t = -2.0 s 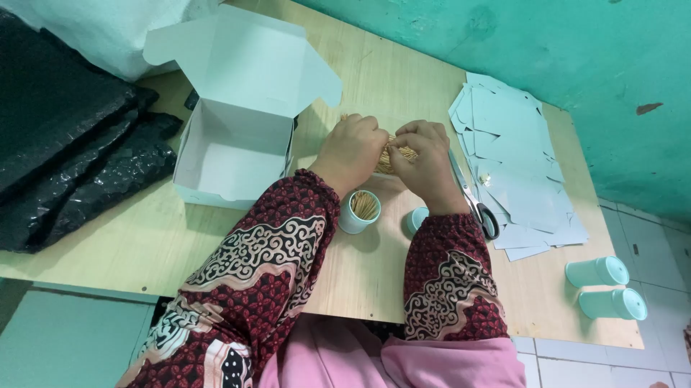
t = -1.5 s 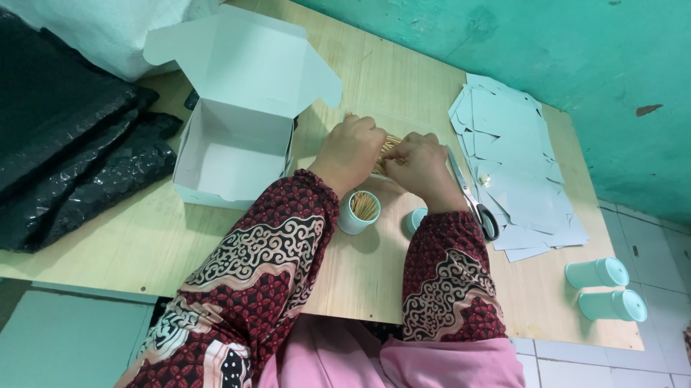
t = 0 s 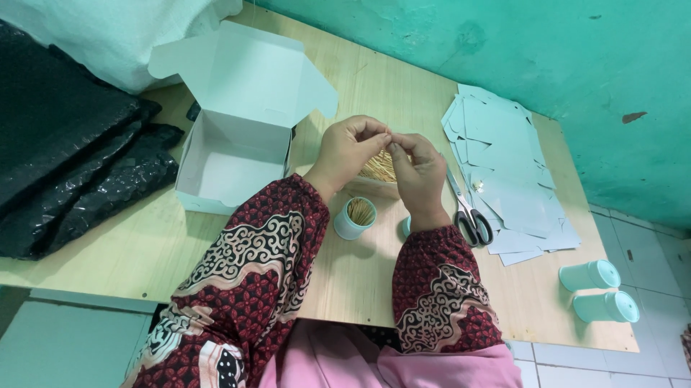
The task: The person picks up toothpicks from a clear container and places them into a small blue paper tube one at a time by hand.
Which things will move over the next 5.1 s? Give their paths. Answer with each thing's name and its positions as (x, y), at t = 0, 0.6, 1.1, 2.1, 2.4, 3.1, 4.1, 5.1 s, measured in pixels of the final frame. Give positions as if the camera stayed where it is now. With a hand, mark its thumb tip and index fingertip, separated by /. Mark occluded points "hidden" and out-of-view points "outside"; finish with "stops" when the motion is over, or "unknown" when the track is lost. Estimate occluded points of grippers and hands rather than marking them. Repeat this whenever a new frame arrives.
small bunch of toothpicks: (389, 138) (398, 142) (396, 139) (391, 200) (380, 201) (363, 210) hidden hidden
left hand: (388, 136)/(392, 131) (397, 147)/(403, 139) (395, 146)/(400, 139) (389, 202)/(400, 199) (369, 197)/(383, 204) (353, 207)/(354, 212) (350, 201)/(360, 201) (364, 230)/(372, 195)
right hand: (390, 143)/(388, 138) (403, 140)/(405, 135) (372, 173)/(402, 116) (393, 199)/(396, 192) (387, 198)/(389, 196) (368, 204)/(371, 201) (399, 200)/(384, 196) (380, 212)/(383, 220)

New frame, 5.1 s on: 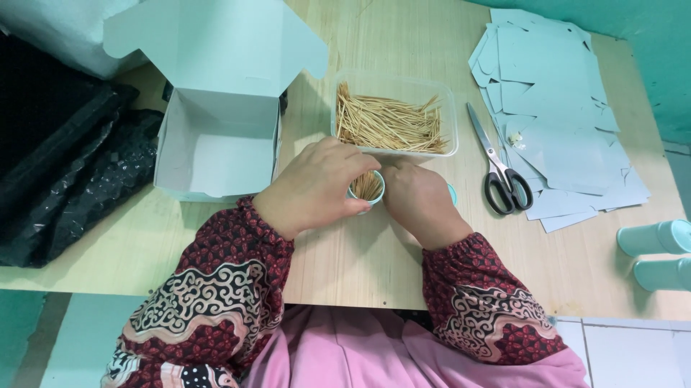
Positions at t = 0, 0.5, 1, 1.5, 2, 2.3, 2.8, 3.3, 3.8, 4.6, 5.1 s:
small bunch of toothpicks: hidden hidden hidden hidden hidden hidden (412, 122) (416, 103) (412, 100) (400, 84) (395, 94)
left hand: (370, 208)/(376, 167) (377, 193)/(379, 165) (398, 108)/(403, 105) (388, 122)/(390, 122) (395, 121)/(389, 129) (387, 123)/(382, 134) (394, 119)/(390, 130) (403, 107)/(405, 106) (396, 109)/(403, 105) (397, 95)/(399, 90) (402, 103)/(405, 100)
right hand: (391, 182)/(395, 192) (413, 197)/(427, 204) (430, 131)/(433, 133) (412, 134)/(415, 129) (411, 129)/(419, 130) (410, 134)/(418, 131) (413, 126)/(422, 126) (421, 100)/(421, 97) (417, 107)/(416, 96) (419, 121)/(428, 87) (400, 127)/(400, 119)

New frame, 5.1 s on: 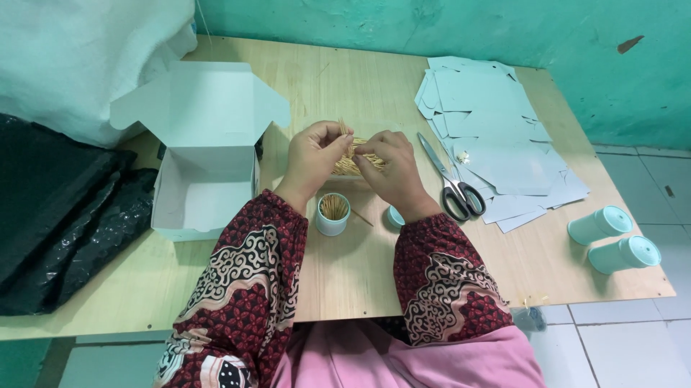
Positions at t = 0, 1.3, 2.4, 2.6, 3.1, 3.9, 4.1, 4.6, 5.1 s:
small bunch of toothpicks: (343, 130) (336, 180) (340, 191) (342, 193) (334, 192) (332, 200) hidden hidden hidden
left hand: (350, 137)/(352, 134) (347, 192)/(346, 192) (347, 197)/(348, 195) (346, 200)/(348, 195) (340, 196)/(342, 197) (311, 198)/(327, 200) (308, 194)/(325, 193) stops
right hand: (355, 157)/(353, 150) (327, 226)/(330, 157) (340, 185)/(339, 173) (341, 187)/(342, 180) (339, 189)/(339, 185) (336, 199)/(338, 194) (332, 201)/(336, 198) (339, 196)/(339, 193) (345, 211)/(344, 204)

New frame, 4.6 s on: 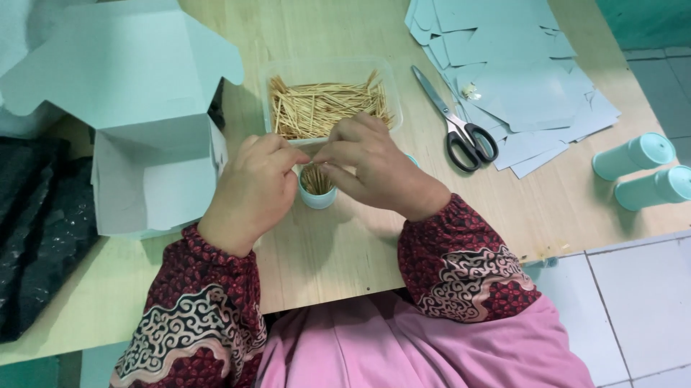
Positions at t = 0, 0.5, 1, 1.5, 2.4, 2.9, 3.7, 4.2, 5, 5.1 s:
left hand: (288, 166)/(304, 163) (291, 167)/(303, 167) (293, 165)/(302, 157) (312, 174)/(301, 168) (308, 127)/(315, 125) (336, 107)/(327, 114) (330, 102)/(326, 107) (324, 91)/(316, 70) (335, 79)/(337, 70) (333, 78)/(335, 72)
right hand: (322, 167)/(321, 163) (331, 185)/(329, 177) (328, 169)/(323, 165) (330, 170)/(324, 165) (340, 108)/(342, 100) (343, 114)/(349, 106) (346, 108)/(349, 107) (355, 85)/(349, 90) (347, 78)/(339, 81) (342, 81)/(336, 83)

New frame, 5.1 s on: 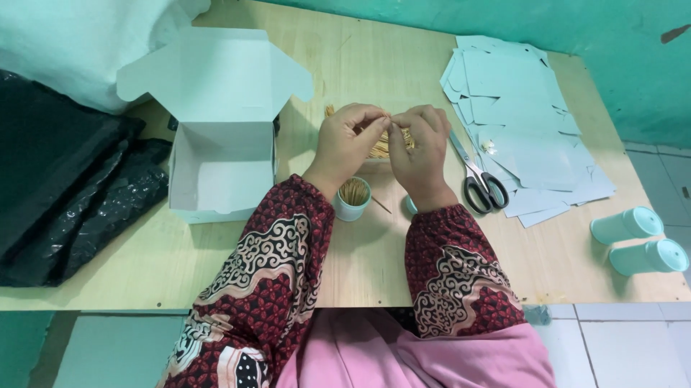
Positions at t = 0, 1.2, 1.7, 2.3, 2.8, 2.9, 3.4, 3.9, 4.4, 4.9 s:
small bunch of toothpicks: (388, 117) (372, 162) (364, 165) (370, 166) (367, 168) (369, 171) (374, 173) (361, 184) (356, 187) hidden
left hand: (387, 119)/(390, 115) (370, 151)/(373, 155) (372, 158)/(373, 159) (378, 174)/(376, 173) (377, 172)/(372, 176) (376, 175)/(373, 179) (382, 178)/(389, 174) (353, 179)/(357, 188) (346, 180)/(349, 191) (339, 173)/(344, 184)
right hand: (393, 123)/(389, 123) (369, 169)/(370, 173) (364, 180)/(370, 168) (363, 202)/(370, 139) (357, 212)/(372, 147) (368, 190)/(378, 145) (379, 172)/(377, 169) (367, 178)/(367, 175) (361, 181)/(365, 180) (368, 178)/(360, 174)

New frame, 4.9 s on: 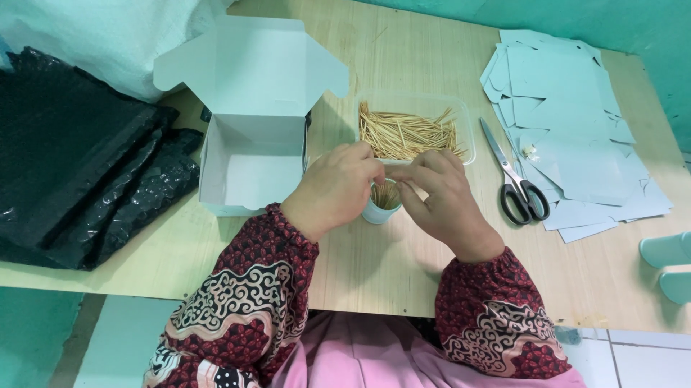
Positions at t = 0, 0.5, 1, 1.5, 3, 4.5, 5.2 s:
small bunch of toothpicks: hidden hidden hidden hidden (417, 145) (400, 166) (403, 176)
left hand: (370, 176)/(373, 188) (370, 171)/(376, 176) (397, 130)/(404, 128) (396, 131)/(400, 135) (419, 148)/(417, 143) (408, 170)/(405, 172) (405, 182)/(405, 182)
right hand: (400, 183)/(392, 179) (427, 169)/(416, 164) (421, 141)/(416, 137) (414, 147)/(421, 146) (419, 147)/(418, 146) (397, 178)/(405, 182) (387, 212)/(411, 134)

